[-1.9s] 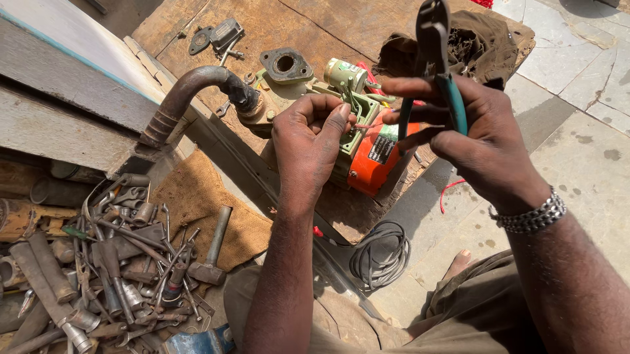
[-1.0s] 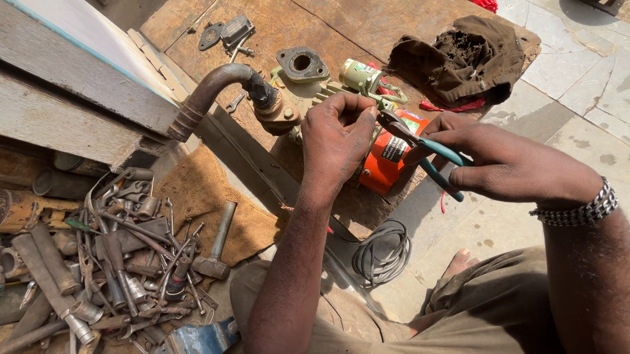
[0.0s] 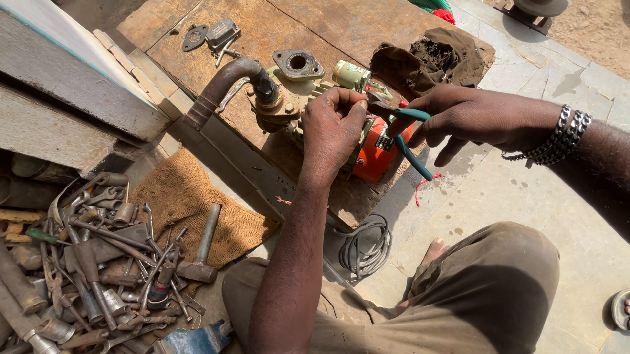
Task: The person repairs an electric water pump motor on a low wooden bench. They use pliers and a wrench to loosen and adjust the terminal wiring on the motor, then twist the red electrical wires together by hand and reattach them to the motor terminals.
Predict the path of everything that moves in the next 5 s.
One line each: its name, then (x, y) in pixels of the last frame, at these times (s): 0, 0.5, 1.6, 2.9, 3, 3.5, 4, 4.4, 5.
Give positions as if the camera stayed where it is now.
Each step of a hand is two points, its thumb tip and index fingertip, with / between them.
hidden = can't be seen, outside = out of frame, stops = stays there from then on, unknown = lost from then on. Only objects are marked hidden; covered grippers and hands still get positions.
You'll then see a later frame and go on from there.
teal-handled cutting pliers: (398, 120) (396, 118) (410, 81) (406, 88) (407, 90) (403, 98) (434, 79) (479, 74) (418, 88)
thin motor lead wires: (366, 98) (363, 98) (371, 94) (365, 101) (366, 101) (367, 96) (379, 101) stops
left hand: (362, 102)/(361, 100) (357, 101)/(356, 94) (366, 97)/(365, 95) (365, 100)/(362, 97) (364, 101)/(362, 97) (363, 101)/(360, 96) (344, 98)/(346, 104) (397, 115)/(386, 105) (348, 79)/(342, 87)
right hand: (414, 129)/(404, 125) (417, 127)/(400, 109) (436, 116)/(411, 86) (413, 120)/(401, 79) (412, 119)/(404, 80) (416, 121)/(406, 89) (443, 126)/(439, 70) (465, 116)/(493, 46) (432, 103)/(432, 84)

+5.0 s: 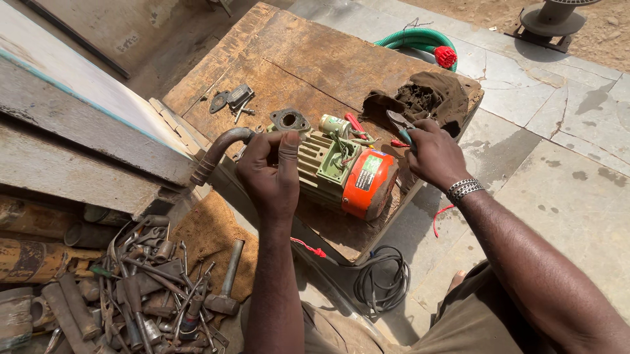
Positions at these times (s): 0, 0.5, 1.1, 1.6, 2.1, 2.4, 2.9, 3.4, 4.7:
teal-handled cutting pliers: (404, 129) (364, 133) stops
thin motor lead wires: (344, 152) (344, 154) (347, 152) (356, 151) (348, 152) (348, 152) (341, 151) (346, 154) (350, 149)
left hand: (309, 139)/(307, 145) (354, 164)/(347, 152) (337, 158)/(331, 159) (354, 161)/(353, 153) (347, 159)/(348, 153) (344, 160)/(340, 157) stops
right hand: (402, 145)/(402, 129) (371, 137)/(362, 114) (364, 158)/(362, 150) (360, 149)/(376, 151) (369, 169)/(352, 148) (360, 158)/(359, 148) (364, 165)/(343, 149) (353, 159)/(358, 149) (352, 152)/(349, 131)

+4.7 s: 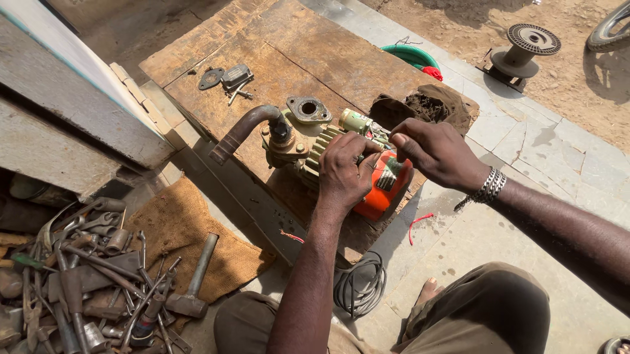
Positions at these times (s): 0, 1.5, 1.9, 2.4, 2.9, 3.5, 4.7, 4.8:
left hand: (378, 154)/(373, 152) (377, 154)/(374, 152) (379, 154)/(374, 153) (380, 154)/(376, 153) (381, 159)/(366, 162) (360, 143)/(366, 121) (383, 151)/(382, 144) (383, 152)/(383, 145)
right hand: (390, 148)/(385, 127) (395, 155)/(386, 129) (378, 150)/(384, 156) (398, 153)/(383, 136) (391, 105)/(379, 122) (397, 124)/(389, 128) (400, 147)/(401, 117) (396, 151)/(388, 129)

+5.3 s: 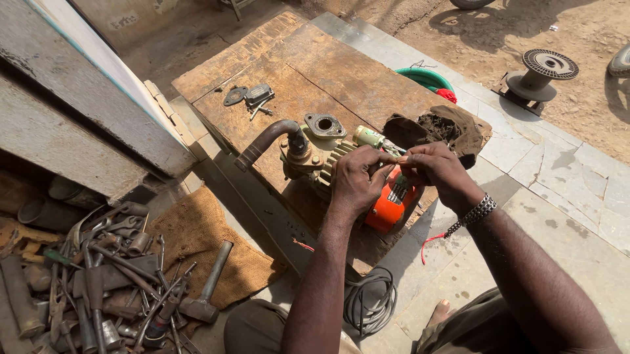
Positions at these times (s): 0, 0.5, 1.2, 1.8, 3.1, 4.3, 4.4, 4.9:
right hand: (391, 152)/(390, 164) (401, 169)/(387, 152) (399, 170)/(382, 147) (397, 167)/(399, 152) (400, 155)/(404, 169) (413, 170)/(399, 152) (409, 170)/(404, 158) (418, 165)/(416, 147)

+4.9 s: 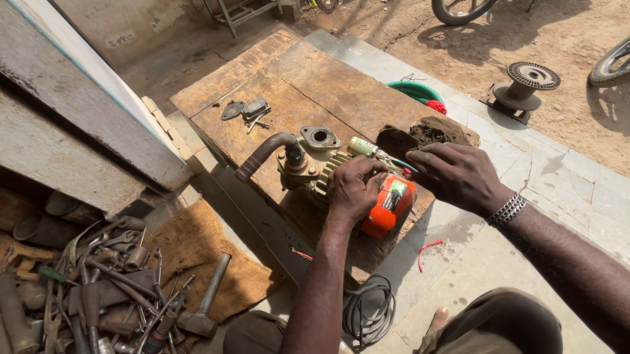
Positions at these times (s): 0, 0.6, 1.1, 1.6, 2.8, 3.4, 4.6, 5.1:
grey power cable with red wire ends: (304, 256) (304, 256) (304, 256) (304, 256) (304, 256) (304, 256) (331, 250) (346, 244)
thin motor lead wires: (394, 171) (394, 169) (393, 167) (392, 168) (373, 176) stops
left hand: (383, 174)/(383, 169) (384, 173)/(383, 169) (384, 173)/(384, 169) (385, 170)/(383, 166) (352, 159)/(344, 136) (335, 179)/(326, 174) (324, 253)/(329, 243) (341, 255)/(328, 239)
right hand: (409, 172)/(406, 156) (390, 165)/(394, 180) (394, 164)/(405, 166) (397, 155)/(391, 165) (414, 169)/(412, 161) (409, 169)/(406, 169) (353, 259)/(342, 240) (350, 251)/(346, 243)

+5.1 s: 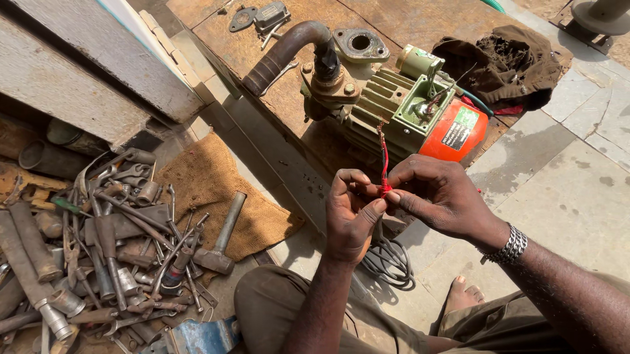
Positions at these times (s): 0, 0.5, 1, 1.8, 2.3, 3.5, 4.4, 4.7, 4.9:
grey power cable with red wire ends: (385, 189) (382, 180) (383, 182) (374, 201) (373, 218) (369, 203) (356, 204) (360, 218) (359, 220)
left hand: (384, 202)/(367, 181) (382, 208)/(385, 199) (382, 207)/(386, 197) (372, 213)/(379, 204) (365, 221)/(374, 215) (377, 220)/(364, 196) (357, 204)/(360, 205) (381, 213)/(362, 219) (380, 216)/(362, 219)
right hand: (396, 197)/(391, 187) (394, 183)/(389, 181) (396, 181)/(391, 180) (386, 204)/(380, 197) (374, 227)/(378, 214) (381, 217)/(378, 203) (375, 210)/(375, 196) (396, 195)/(392, 198) (405, 194)/(399, 199)

